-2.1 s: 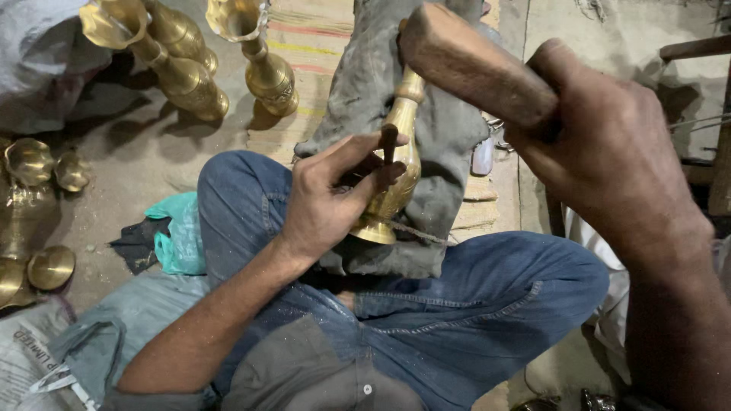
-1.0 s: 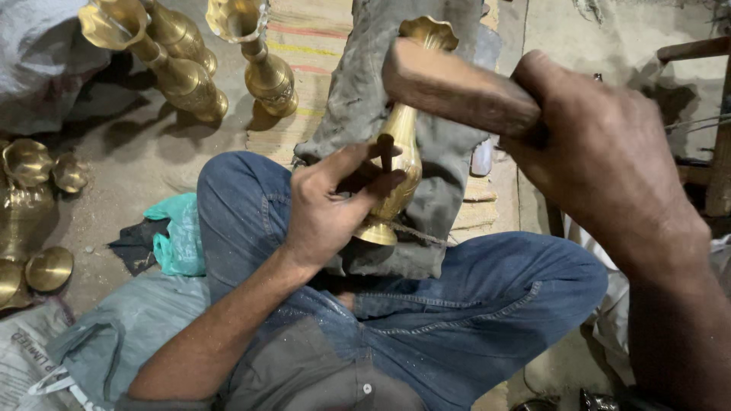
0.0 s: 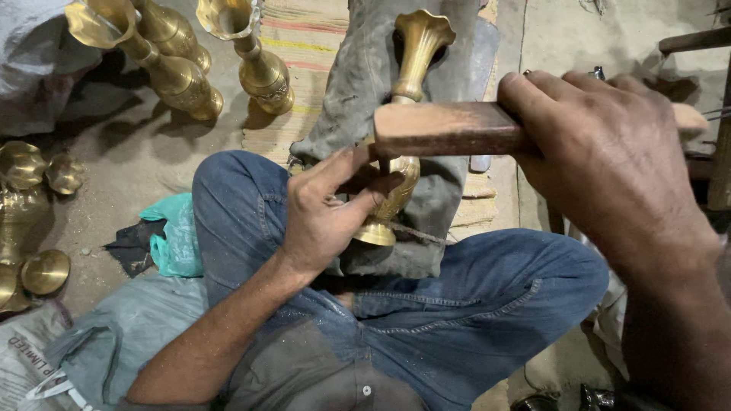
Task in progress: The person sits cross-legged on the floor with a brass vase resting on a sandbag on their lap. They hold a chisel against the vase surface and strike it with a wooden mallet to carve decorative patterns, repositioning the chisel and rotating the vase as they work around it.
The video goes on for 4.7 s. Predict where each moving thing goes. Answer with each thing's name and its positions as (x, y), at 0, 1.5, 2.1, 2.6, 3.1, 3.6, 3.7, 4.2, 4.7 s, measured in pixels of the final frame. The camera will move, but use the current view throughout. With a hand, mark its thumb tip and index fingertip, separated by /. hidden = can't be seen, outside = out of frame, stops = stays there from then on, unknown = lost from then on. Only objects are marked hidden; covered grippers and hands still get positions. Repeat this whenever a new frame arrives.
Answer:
small metal chisel: (384, 166) (382, 165) (381, 157) (381, 171) (379, 169) (394, 165) (399, 174) stops
flat wooden mallet: (485, 128) (487, 127) (483, 73) (479, 134) (479, 130) (492, 138) (484, 149) (487, 171) (491, 167)
left hand: (388, 183)/(385, 150) (387, 186)/(383, 153) (386, 186)/(385, 148) (385, 189)/(379, 155) (382, 189)/(379, 152) (394, 188)/(399, 151) (404, 199)/(412, 166) (400, 202)/(412, 165) (401, 199)/(406, 159)
right hand: (512, 137)/(529, 114) (509, 129)/(526, 112) (497, 124)/(519, 108) (498, 132)/(520, 115) (499, 129)/(513, 107) (493, 155)/(512, 135) (489, 171)/(503, 139) (497, 179)/(524, 161) (502, 179)/(525, 165)

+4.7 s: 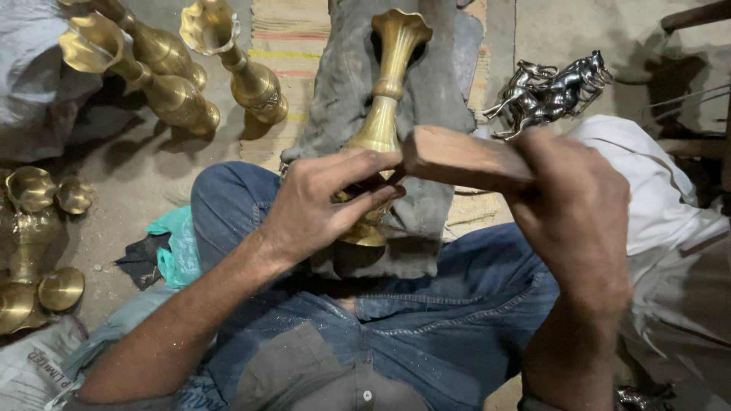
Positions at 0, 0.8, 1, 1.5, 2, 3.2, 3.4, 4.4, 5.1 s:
small metal chisel: (392, 179) (334, 161) (332, 163) (342, 178) (334, 202) hidden hidden hidden hidden
flat wooden mallet: (485, 162) (424, 162) (422, 163) (436, 150) (454, 159) (447, 172) (445, 178) (447, 176) (458, 177)
left hand: (395, 200)/(397, 160) (342, 176)/(328, 154) (340, 174)/(325, 154) (368, 189)/(352, 160) (361, 192)/(345, 172) (353, 203)/(335, 182) (356, 201)/(332, 178) (361, 206)/(336, 188) (353, 192)/(340, 175)
right hand: (498, 173)/(519, 158) (396, 193)/(415, 162) (395, 189)/(408, 157) (449, 188)/(459, 136) (481, 143)/(479, 123) (469, 147)/(479, 138) (476, 151)/(484, 143) (478, 159)/(491, 151) (487, 149)/(503, 147)

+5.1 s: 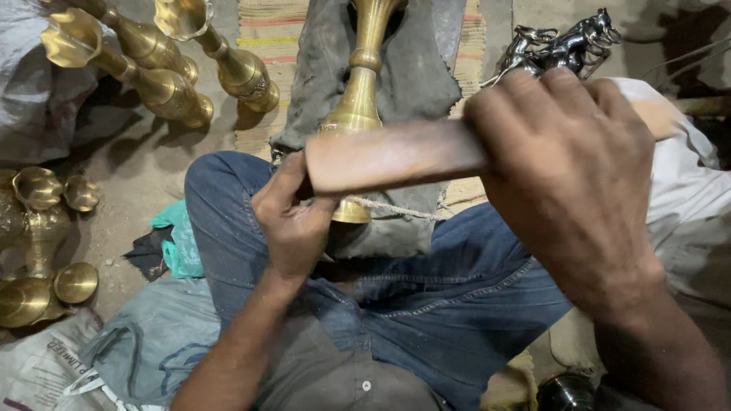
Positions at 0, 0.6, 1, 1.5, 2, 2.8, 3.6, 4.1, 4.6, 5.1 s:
small metal chisel: hidden (348, 167) (354, 165) (338, 155) (315, 64) (327, 66) (370, 156) (367, 156) (361, 136) (400, 148)
flat wooden mallet: (445, 150) (471, 115) (458, 122) (452, 147) (416, 152) (440, 138) (468, 126) (474, 144) (493, 130) (544, 136)
left hand: (344, 175)/(330, 158) (365, 181)/(357, 147) (364, 181)/(357, 150) (346, 168)/(345, 138) (330, 68)/(323, 39) (353, 81)/(339, 44) (374, 181)/(371, 145) (373, 178)/(370, 141) (369, 169)/(373, 131) (391, 179)/(408, 143)
right hand: (474, 118)/(490, 113) (473, 125)/(502, 98) (472, 133)/(491, 106) (464, 157)/(478, 134) (390, 190)/(410, 149) (408, 169)/(434, 138) (484, 138)/(497, 105) (490, 145)/(509, 126) (493, 136)/(516, 126) (488, 149)/(514, 146)

